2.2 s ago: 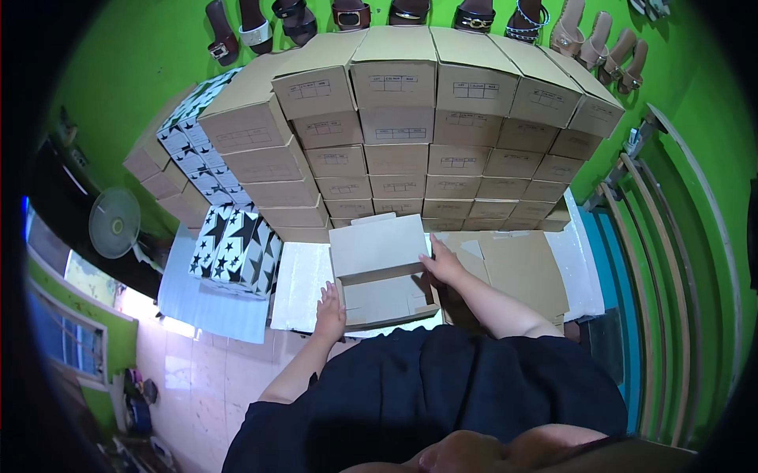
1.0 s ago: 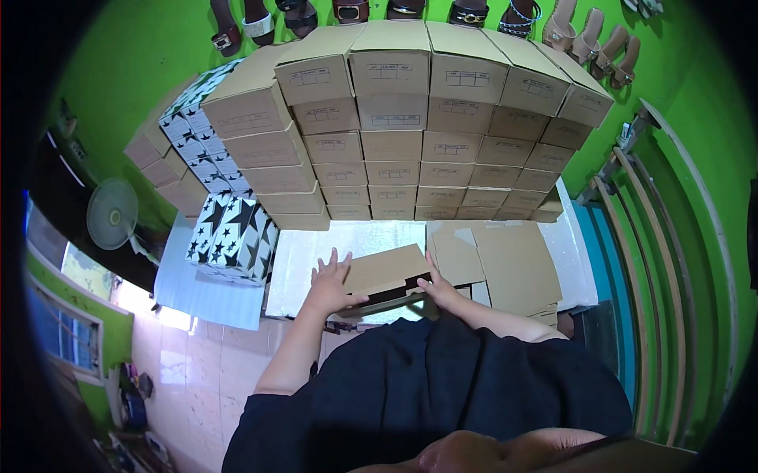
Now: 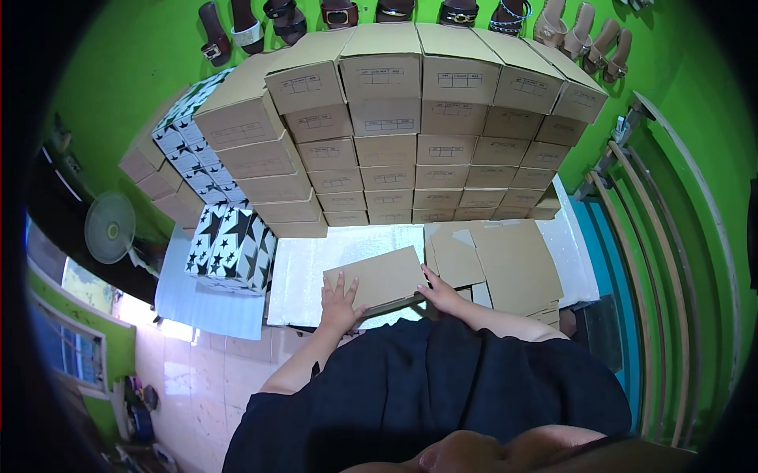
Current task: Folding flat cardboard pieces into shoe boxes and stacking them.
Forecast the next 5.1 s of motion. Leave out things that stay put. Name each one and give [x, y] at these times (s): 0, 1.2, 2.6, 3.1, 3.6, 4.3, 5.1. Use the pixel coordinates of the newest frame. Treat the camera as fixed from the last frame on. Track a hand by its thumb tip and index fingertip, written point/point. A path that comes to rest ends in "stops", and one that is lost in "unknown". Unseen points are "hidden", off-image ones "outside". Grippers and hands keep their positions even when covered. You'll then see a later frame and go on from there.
brown cardboard shoe box: [375, 280] [343, 280] [581, 247] [588, 192] [559, 182] [558, 181] [560, 188]
left hand: [368, 308]/[357, 279] [317, 292]/[315, 279] [429, 276]/[431, 241] [432, 293]/[433, 271] [393, 314]/[368, 297] unknown
right hand: [417, 287]/[423, 265] [388, 294]/[361, 267] [580, 277]/[599, 237] [573, 227]/[591, 199] [537, 219]/[544, 193] [537, 222]/[545, 193] [473, 285]/[469, 260]

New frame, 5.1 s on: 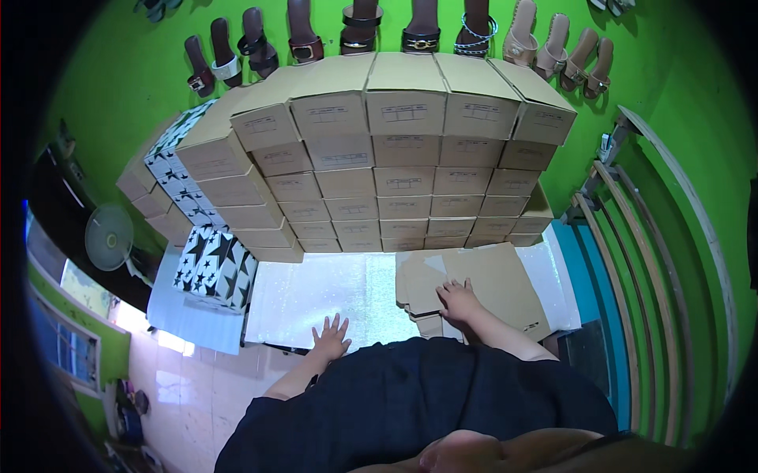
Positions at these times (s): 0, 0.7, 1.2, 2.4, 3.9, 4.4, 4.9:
brown cardboard shoe box blank: [471, 287] [475, 283] [450, 280] [399, 283] [347, 274] [327, 296] [343, 294]
left hand: [351, 342]/[346, 320] [339, 337]/[341, 319] [375, 308]/[361, 272] [327, 282]/[331, 273] [285, 277]/[292, 274] [282, 292]/[286, 275] [302, 310]/[309, 290]
right hand: [443, 313]/[439, 288] [446, 298]/[446, 299] [428, 294]/[425, 292] [455, 300]/[458, 266] [404, 268]/[403, 259] [433, 253]/[425, 250] [369, 252]/[356, 234]

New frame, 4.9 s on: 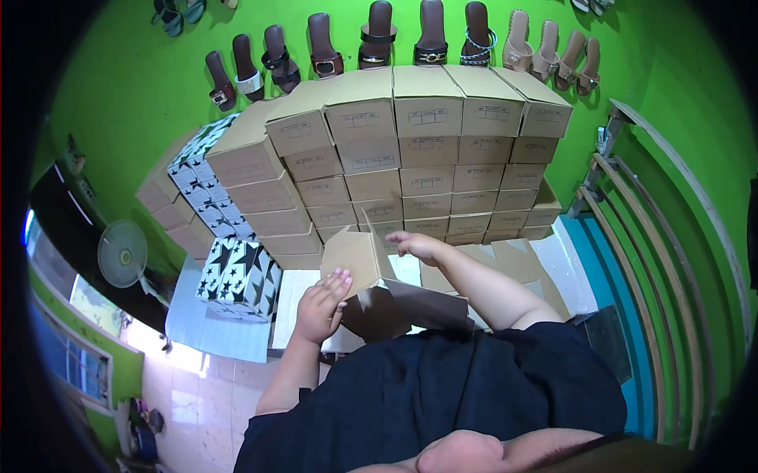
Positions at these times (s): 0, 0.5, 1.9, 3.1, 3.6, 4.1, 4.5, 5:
brown cardboard shoe box blank: [381, 284] [375, 270] [367, 262] [365, 286] [359, 276] [356, 295] [368, 307] [371, 307]
left hand: [342, 301]/[350, 280] [318, 295]/[324, 270] [318, 283]/[306, 250] [339, 311]/[304, 259] [323, 301]/[290, 256] [301, 314]/[295, 277] [322, 323]/[320, 307] [323, 323]/[325, 310]
right hand: [398, 249]/[384, 233] [403, 249]/[404, 244] [396, 274]/[393, 270] [422, 291]/[426, 269] [429, 288]/[436, 290] [421, 282]/[424, 283] [419, 294]/[430, 298] [428, 293]/[433, 293]

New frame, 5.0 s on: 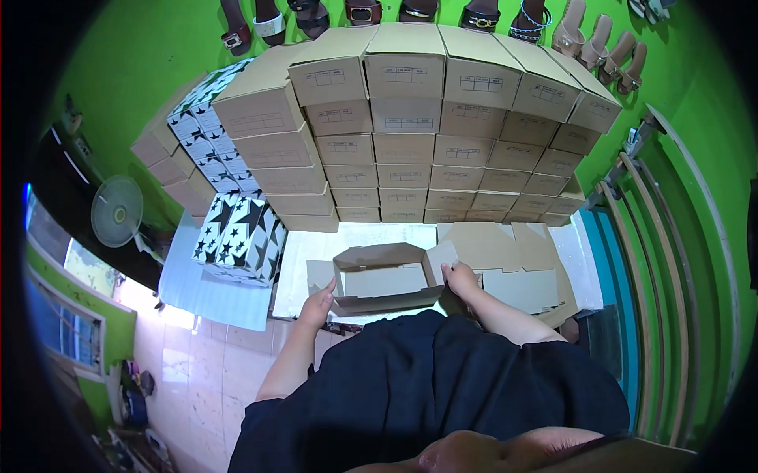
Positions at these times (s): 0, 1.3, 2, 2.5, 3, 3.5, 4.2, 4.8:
left hand: [331, 293]/[333, 278] [346, 300]/[328, 273] [347, 301]/[348, 281] [345, 300]/[352, 281] [349, 301]/[347, 278] [353, 300]/[348, 277] [354, 299]/[352, 276] [357, 300]/[359, 278]
right hand: [443, 268]/[447, 268] [430, 284]/[423, 252] [418, 274]/[404, 251] [415, 271]/[408, 241] [430, 270]/[420, 242] [441, 271]/[436, 246] [418, 301]/[419, 272] [415, 298]/[419, 270]

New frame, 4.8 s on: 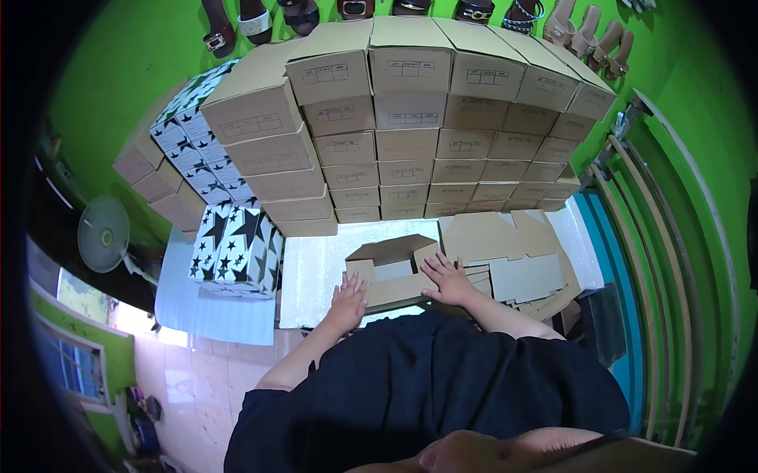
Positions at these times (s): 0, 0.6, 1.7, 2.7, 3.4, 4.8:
brown cardboard shoe box blank: [392, 272] [391, 274] [390, 276] [390, 277] [392, 277] [377, 260]
left hand: [366, 303]/[365, 281] [364, 304]/[369, 285] [361, 306]/[364, 286] [367, 303]/[364, 284] [372, 295]/[366, 285] [312, 269]/[322, 279]
right hand: [424, 294]/[425, 266] [422, 287]/[426, 250] [424, 295]/[411, 271] [423, 296]/[416, 265] [420, 285]/[416, 256] [432, 229]/[430, 227]

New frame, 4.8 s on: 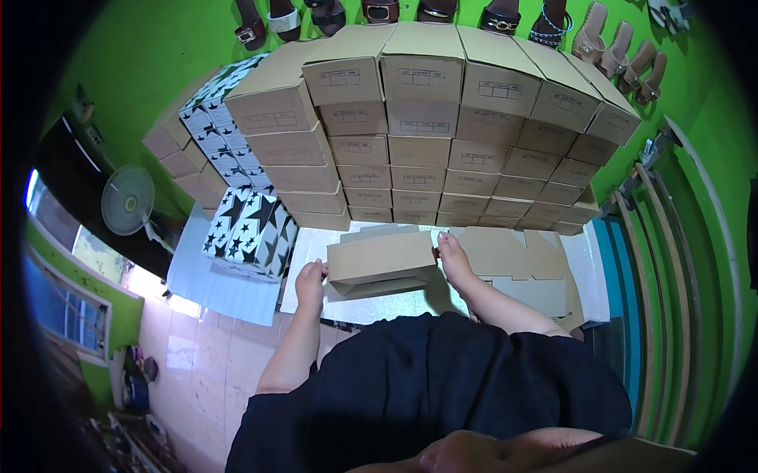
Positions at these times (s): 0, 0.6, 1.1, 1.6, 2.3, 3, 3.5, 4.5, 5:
brown cardboard shoe box blank: [380, 261] [388, 284] [376, 285] [371, 263] [395, 283] [394, 281] stops
left hand: [317, 261]/[325, 271] [332, 284]/[343, 298] [322, 293]/[322, 280] [322, 303]/[325, 294] [355, 309]/[338, 276] [348, 292]/[337, 271] [372, 304]/[349, 270] [384, 307]/[368, 276] [380, 313]/[367, 279]
right hand: [439, 238]/[438, 236] [423, 278]/[426, 281] [418, 294]/[424, 257] [429, 279]/[432, 257] [436, 295]/[441, 267] [444, 269]/[448, 247] [433, 286]/[441, 256] [432, 294]/[438, 263] [432, 292]/[437, 264]

